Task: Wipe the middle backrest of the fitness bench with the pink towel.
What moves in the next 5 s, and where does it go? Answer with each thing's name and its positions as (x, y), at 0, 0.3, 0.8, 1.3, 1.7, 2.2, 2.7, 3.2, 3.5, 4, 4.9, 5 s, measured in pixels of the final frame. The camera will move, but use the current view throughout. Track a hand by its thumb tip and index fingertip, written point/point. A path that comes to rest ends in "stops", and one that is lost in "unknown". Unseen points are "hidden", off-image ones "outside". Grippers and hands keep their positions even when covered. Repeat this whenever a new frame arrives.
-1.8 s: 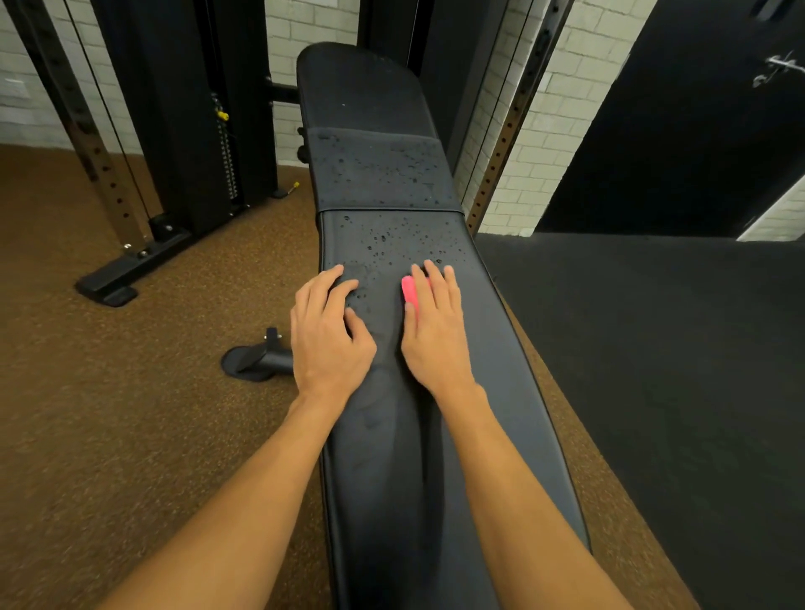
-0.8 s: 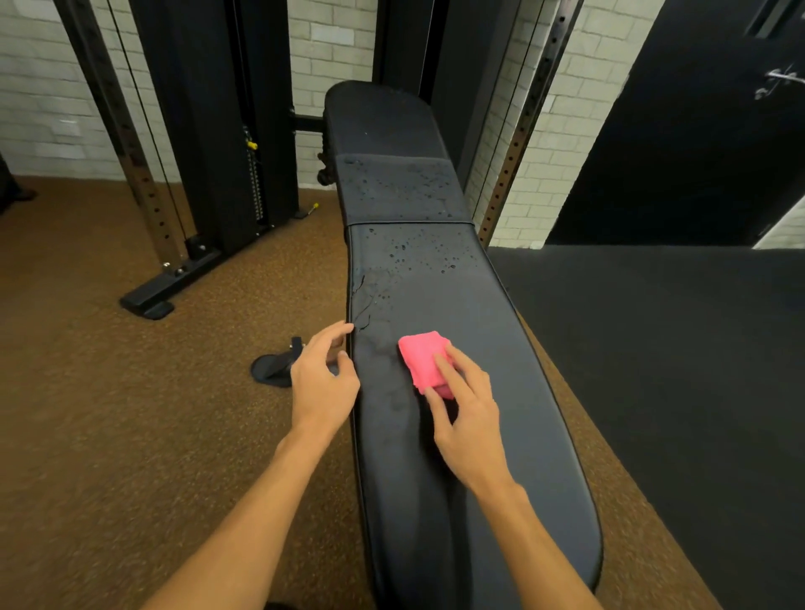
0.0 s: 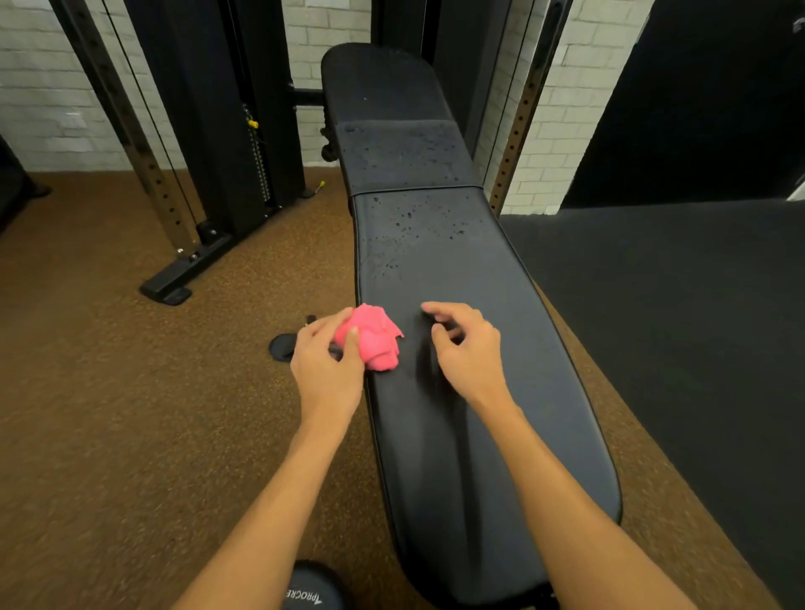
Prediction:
pink towel: (371, 336) (370, 329) (368, 313) (398, 363) (389, 327) (359, 329) (353, 342) (352, 288) (351, 296) (352, 267) (353, 254) (350, 221)
left hand: (349, 330)/(347, 308) (388, 330)/(352, 302) (381, 313)/(348, 295) (415, 383)/(390, 338) (403, 341)/(369, 306) (360, 322)/(356, 331) (349, 339)/(350, 336) (348, 283)/(348, 284) (348, 286)/(348, 291) (352, 260)/(344, 256) (352, 248)/(350, 248) (350, 215)/(346, 216)
right hand: (441, 331)/(424, 308) (456, 303)/(448, 287) (453, 302)/(455, 286) (454, 304)/(454, 286) (456, 304)/(455, 287) (454, 303)/(455, 286) (450, 304)/(453, 280) (450, 301)/(453, 273) (435, 283)/(443, 254) (437, 277)/(444, 248) stops

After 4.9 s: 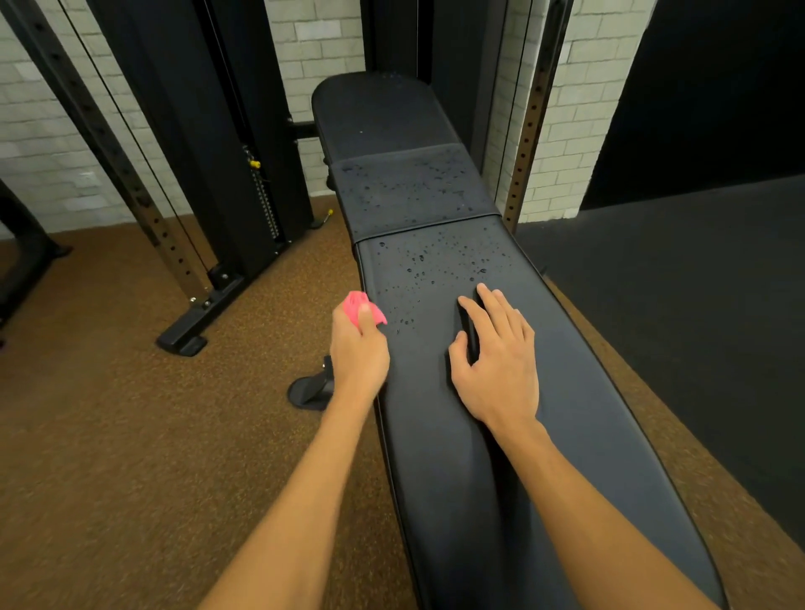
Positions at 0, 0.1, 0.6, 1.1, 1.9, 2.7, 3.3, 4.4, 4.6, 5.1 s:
pink towel: (361, 309) (356, 270) (353, 264) (376, 346) (382, 327) (389, 314) (382, 289) (382, 248) (412, 301) (408, 297)
left hand: (359, 305)/(358, 301) (354, 266)/(351, 265) (350, 260)/(352, 262) (384, 350)/(354, 314) (391, 334)/(381, 298) (397, 324)/(392, 289) (400, 295)/(381, 263) (394, 262)/(380, 227) (418, 319)/(419, 278) (412, 313)/(418, 277)
right hand: (463, 331)/(467, 296) (464, 331)/(468, 297) (464, 331)/(467, 297) (465, 332)/(467, 299) (477, 331)/(477, 296) stops

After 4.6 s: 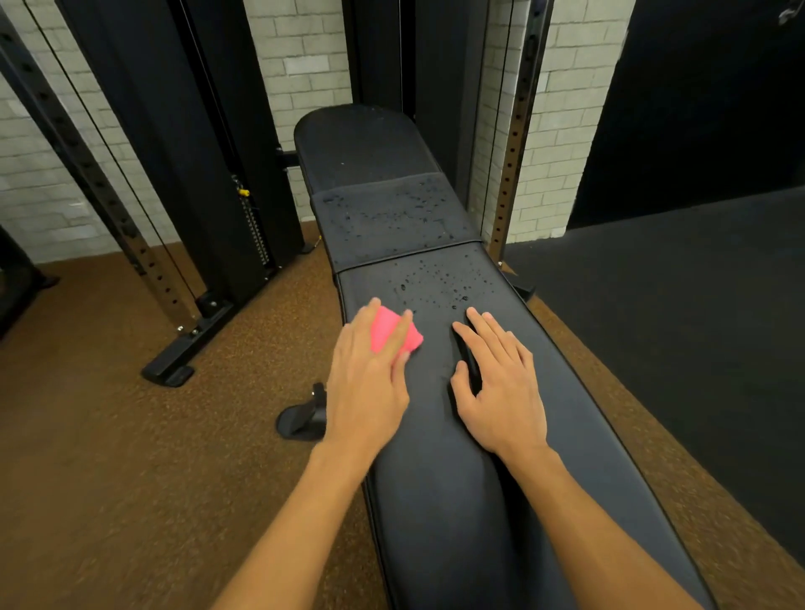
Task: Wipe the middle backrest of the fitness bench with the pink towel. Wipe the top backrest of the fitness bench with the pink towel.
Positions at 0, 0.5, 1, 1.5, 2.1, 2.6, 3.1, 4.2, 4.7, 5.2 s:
pink towel: (392, 331) (388, 328) (387, 320) (383, 329) (382, 277) (403, 281) (418, 272) (487, 350) (474, 335) (501, 300)
left hand: (399, 349)/(399, 308) (392, 344)/(398, 306) (388, 335)/(389, 295) (385, 343)/(387, 301) (380, 295)/(387, 267) (405, 298)/(415, 266) (417, 290)/(427, 260) (393, 292)/(375, 265) (392, 291)/(368, 263) (398, 283)/(373, 254)
right hand: (463, 361)/(461, 321) (465, 360)/(464, 322) (468, 361)/(466, 323) (472, 364)/(471, 326) (474, 364)/(471, 325) (476, 363)/(476, 328) (477, 361)/(475, 326) (482, 366)/(495, 326) (477, 351)/(486, 300) (500, 304)/(526, 278)

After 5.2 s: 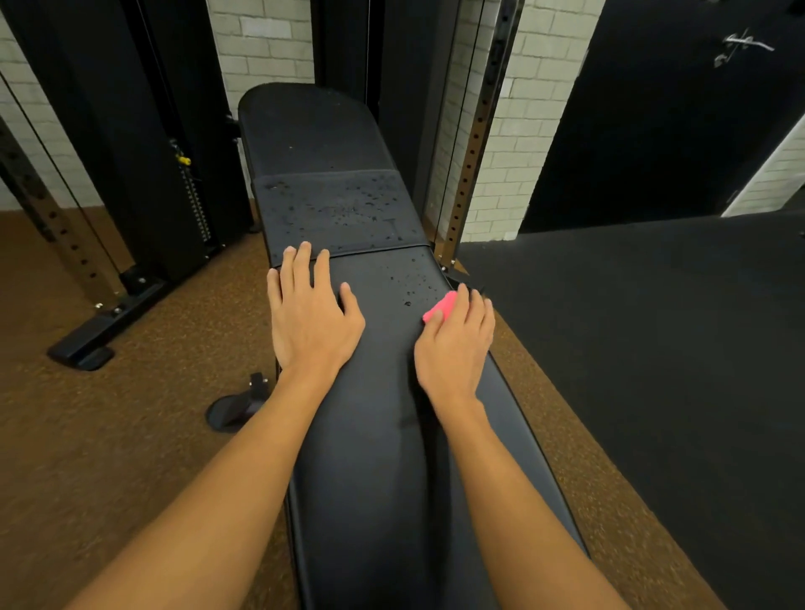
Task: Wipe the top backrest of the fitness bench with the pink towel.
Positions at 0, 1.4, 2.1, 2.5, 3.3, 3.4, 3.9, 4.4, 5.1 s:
pink towel: (444, 308) (410, 287) (446, 260) (457, 281) (389, 289) (413, 276) (422, 257) (428, 286) (410, 272)
left hand: (339, 284)/(315, 250) (340, 285)/(315, 250) (340, 278)/(317, 254) (340, 279)/(316, 256) (322, 280)/(317, 253) (321, 279)/(317, 253) (315, 283)/(314, 256) (316, 284)/(314, 257) (322, 265)/(317, 249)
right hand: (442, 312)/(470, 288) (408, 291)/(418, 260) (442, 255)/(445, 268) (446, 276)/(445, 280) (385, 289)/(385, 252) (411, 274)/(416, 243) (422, 255)/(435, 229) (421, 286)/(443, 257) (403, 275)/(414, 238)

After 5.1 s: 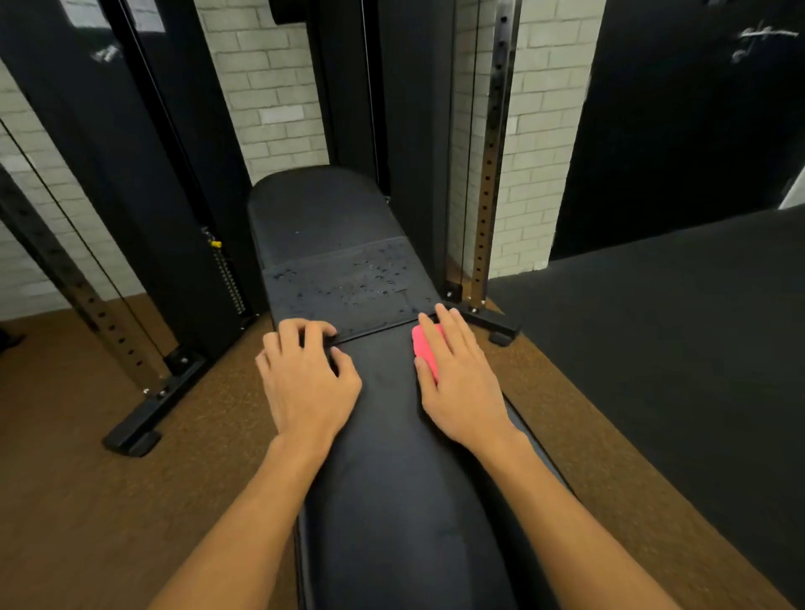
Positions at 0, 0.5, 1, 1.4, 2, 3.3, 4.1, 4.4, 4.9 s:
pink towel: (428, 348) (401, 310) (401, 305) (414, 306) (368, 317) (339, 320) (325, 312) (353, 302) (331, 315)
left hand: (333, 353)/(327, 337) (329, 343)/(323, 322) (328, 342)/(321, 324) (323, 331)/(303, 305) (311, 334)/(299, 311) (291, 340)/(276, 311) (287, 341)/(277, 313) (287, 341)/(277, 311) (276, 347)/(276, 312)
right hand: (420, 353)/(428, 310) (394, 318)/(401, 280) (398, 303)/(409, 272) (410, 305)/(419, 273) (366, 317)/(362, 285) (337, 320)/(332, 289) (322, 312)/(319, 281) (348, 297)/(352, 272) (342, 324)/(343, 282)

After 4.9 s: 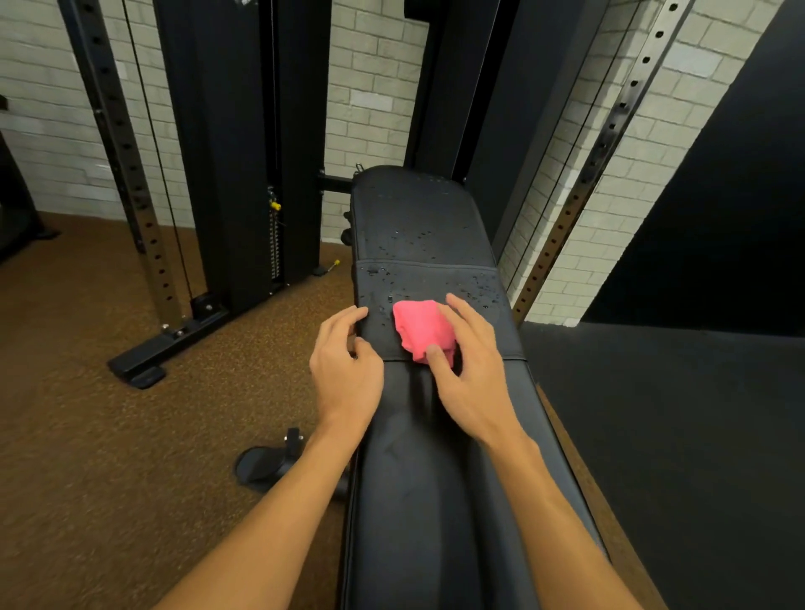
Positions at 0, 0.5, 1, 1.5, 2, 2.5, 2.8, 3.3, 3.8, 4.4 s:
pink towel: (423, 330) (385, 328) (380, 320) (370, 300) (353, 320) (351, 334) (348, 312) (347, 271) (348, 291) (363, 301)
left hand: (356, 343)/(365, 308) (381, 310)/(369, 290) (408, 318)/(370, 280) (388, 303)/(345, 283) (358, 316)/(352, 331) (352, 327)/(351, 341) (350, 307)/(349, 320) (349, 269)/(348, 279) (350, 290)/(352, 298) (371, 306)/(344, 284)
right hand: (433, 343)/(443, 301) (411, 349)/(413, 312) (461, 339)/(457, 321) (462, 342)/(454, 329) (451, 343)/(449, 325) (449, 343)/(449, 321) (446, 342)/(449, 316) (448, 336)/(450, 325) stops

